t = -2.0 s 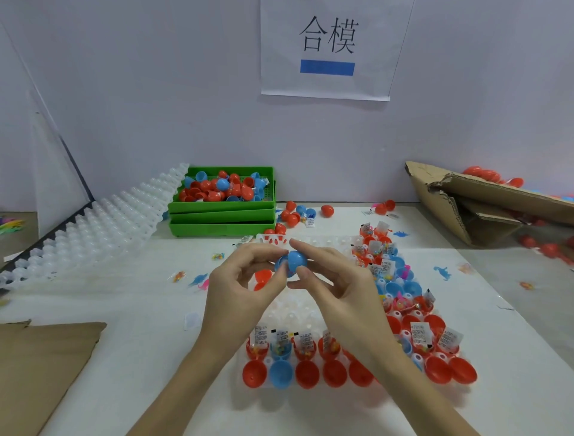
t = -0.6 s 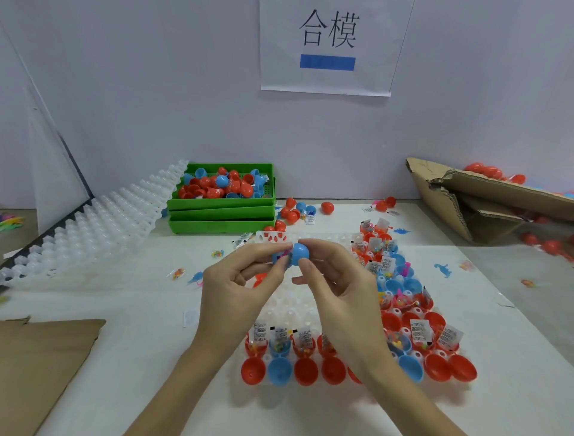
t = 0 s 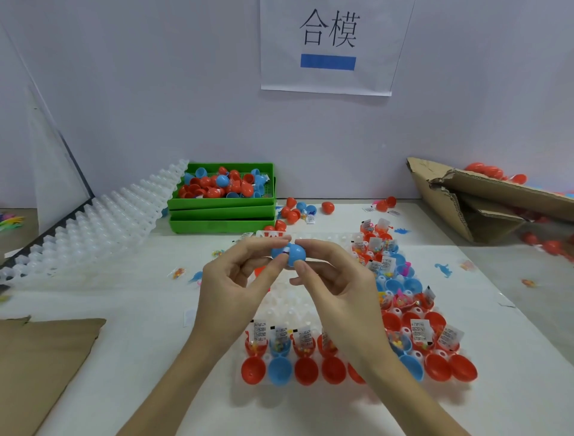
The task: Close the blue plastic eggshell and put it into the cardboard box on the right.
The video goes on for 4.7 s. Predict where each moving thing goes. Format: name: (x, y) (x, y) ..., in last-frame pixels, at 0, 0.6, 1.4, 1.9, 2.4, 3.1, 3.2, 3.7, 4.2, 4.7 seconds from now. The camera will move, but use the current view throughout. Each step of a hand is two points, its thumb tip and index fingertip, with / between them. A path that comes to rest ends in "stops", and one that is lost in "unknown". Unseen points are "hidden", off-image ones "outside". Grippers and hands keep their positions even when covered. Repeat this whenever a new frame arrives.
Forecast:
left hand: (284, 258)/(283, 240) (291, 269)/(285, 239) (294, 270)/(284, 228) (291, 272)/(289, 235) (298, 277)/(297, 233) (296, 272)/(301, 240) (294, 271)/(300, 239) (287, 265)/(300, 241) (290, 264)/(305, 247) (299, 269)/(298, 232)
right hand: (298, 265)/(297, 243) (302, 260)/(298, 244) (295, 262)/(285, 259) (294, 260)/(269, 254) (288, 268)/(291, 244) (295, 260)/(273, 252) (292, 261)/(272, 252) (294, 257)/(273, 251) (300, 265)/(278, 258) (299, 260)/(291, 241)

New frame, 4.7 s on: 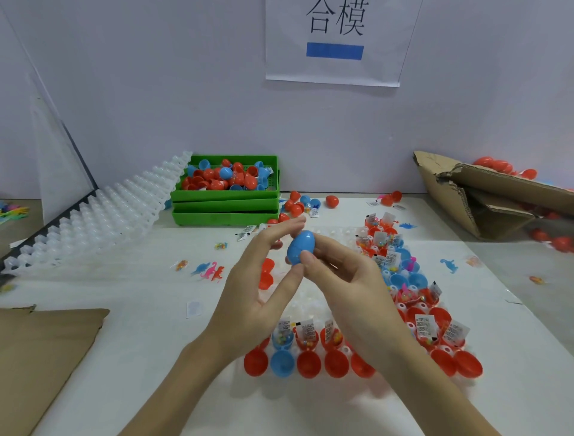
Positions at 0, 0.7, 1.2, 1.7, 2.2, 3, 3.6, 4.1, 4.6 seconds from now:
blue plastic eggshell: (300, 247) (299, 243) (300, 245) (299, 246) (309, 255) (306, 255) stops
left hand: (303, 261)/(302, 224) (290, 255)/(286, 227) (292, 257)/(288, 230) (293, 256)/(289, 230) (312, 265)/(303, 247) (311, 264)/(298, 251) (290, 246)/(305, 250) (307, 258)/(301, 254) (291, 241)/(308, 253)
right hand: (303, 253)/(295, 234) (306, 253)/(302, 227) (309, 254)/(302, 228) (308, 256)/(302, 227) (301, 267)/(307, 244) (302, 270)/(305, 246) (292, 266)/(306, 227) (297, 271)/(300, 252) (294, 267)/(300, 238)

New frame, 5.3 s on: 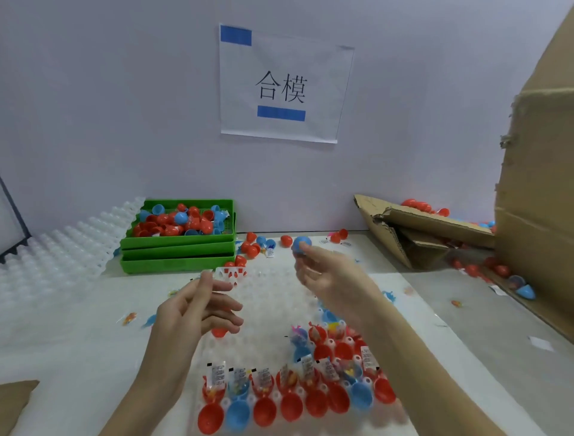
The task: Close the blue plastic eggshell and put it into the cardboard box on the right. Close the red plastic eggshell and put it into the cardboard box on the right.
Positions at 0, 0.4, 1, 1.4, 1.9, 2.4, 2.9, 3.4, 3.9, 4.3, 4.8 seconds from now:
blue plastic eggshell: (301, 245) (412, 206) hidden hidden hidden hidden hidden hidden hidden hidden hidden
red plastic eggshell with pink toy: (319, 264) (319, 264) (319, 264) (321, 263) (322, 261) (319, 255) (242, 311) (250, 311) stops
left hand: (205, 275)/(229, 290) (203, 275)/(227, 298) (201, 275)/(226, 302) (203, 276)/(228, 304) (202, 277)/(228, 304) (214, 282)/(225, 298) (238, 296)/(241, 286) (253, 309)/(258, 290) (251, 306)/(257, 295) (255, 306)/(252, 287) (258, 310)/(256, 295)
right hand: (299, 245)/(292, 242) (339, 233)/(338, 231) (340, 269)/(324, 264) (333, 270)/(325, 268) (330, 266)/(327, 262) (330, 255)/(326, 249) (269, 312)/(260, 311) (273, 306)/(270, 290) (264, 309)/(264, 293) (270, 301)/(267, 289) (270, 300)/(266, 291)

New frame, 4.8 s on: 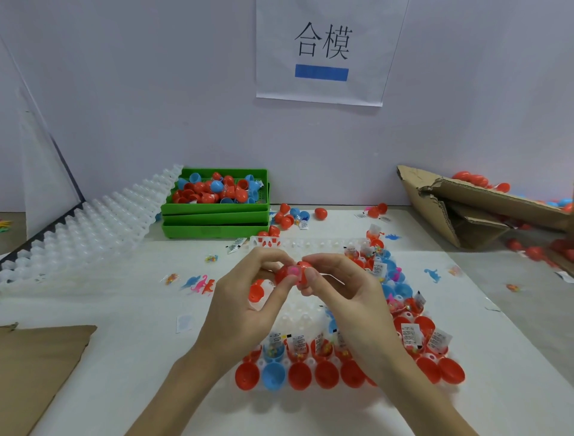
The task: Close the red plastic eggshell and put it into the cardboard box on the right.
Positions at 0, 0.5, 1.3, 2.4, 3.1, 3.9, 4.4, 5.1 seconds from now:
left hand: (296, 278)/(293, 262) (298, 285)/(299, 274) (296, 284)/(295, 275) (297, 287)/(291, 251) (302, 285)/(297, 245) (309, 294)/(310, 259) (309, 291)/(302, 264) (312, 290)/(309, 251)
right hand: (308, 268)/(304, 259) (307, 269)/(302, 261) (308, 266)/(299, 260) (306, 270)/(301, 260) (304, 268)/(279, 270) (303, 272)/(275, 279) (303, 273)/(272, 280) (307, 268)/(285, 261)

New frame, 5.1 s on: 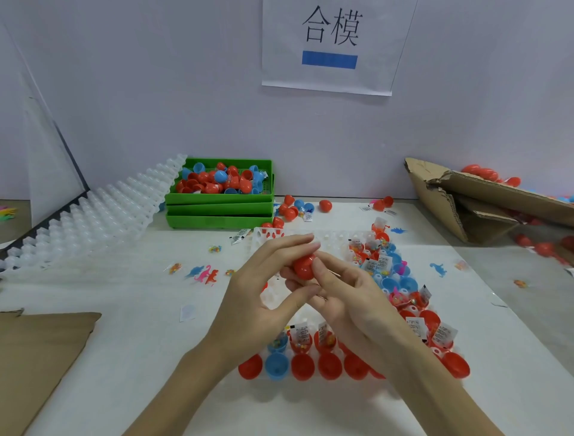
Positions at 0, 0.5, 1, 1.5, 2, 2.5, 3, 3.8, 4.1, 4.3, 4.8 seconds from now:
red plastic eggshell with pink toy: (304, 266) (249, 209) (254, 176) stops
red plastic eggshell with blue toy: (357, 246) (357, 246) (357, 246) (357, 246) (357, 246) (368, 250) (363, 243) (314, 257) (315, 251) (321, 256) (320, 255)
left hand: (317, 281)/(314, 242) (257, 207)/(245, 204) (277, 193)/(275, 185) (363, 247)/(369, 245) (344, 241)/(350, 240) (360, 254)/(365, 251) (354, 254)/(347, 250) (309, 266)/(299, 263) (305, 266)/(297, 237) (311, 269)/(305, 242) (307, 268)/(301, 240)
right hand: (312, 259)/(289, 251) (343, 244)/(320, 242) (395, 230)/(379, 224) (405, 230)/(394, 227) (409, 230)/(405, 229) (403, 234)/(393, 231) (400, 235)/(389, 232) (323, 263)/(316, 240) (318, 268)/(311, 240) (319, 271)/(309, 232) (314, 269)/(313, 244)

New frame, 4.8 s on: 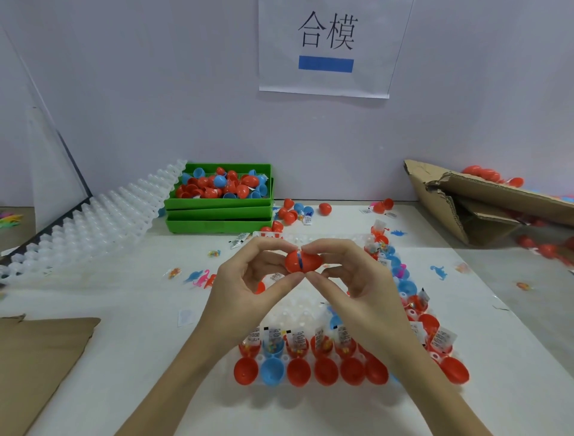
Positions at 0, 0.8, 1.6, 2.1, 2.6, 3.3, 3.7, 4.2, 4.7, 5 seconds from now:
left hand: (302, 272)/(296, 245) (301, 277)/(298, 256) (295, 273)/(295, 262) (295, 270)/(297, 253) (297, 275)/(295, 246) (313, 273)/(304, 258) (311, 272)/(300, 257) (309, 261)/(300, 245) (295, 259)/(301, 255) (289, 253)/(312, 257)
right hand: (309, 273)/(308, 249) (309, 273)/(311, 250) (305, 273)/(310, 249) (305, 273)/(312, 251) (307, 274)/(310, 256) (304, 283)/(309, 251) (296, 282)/(305, 246) (306, 273)/(298, 243) (294, 285)/(304, 235) (295, 281)/(303, 245)

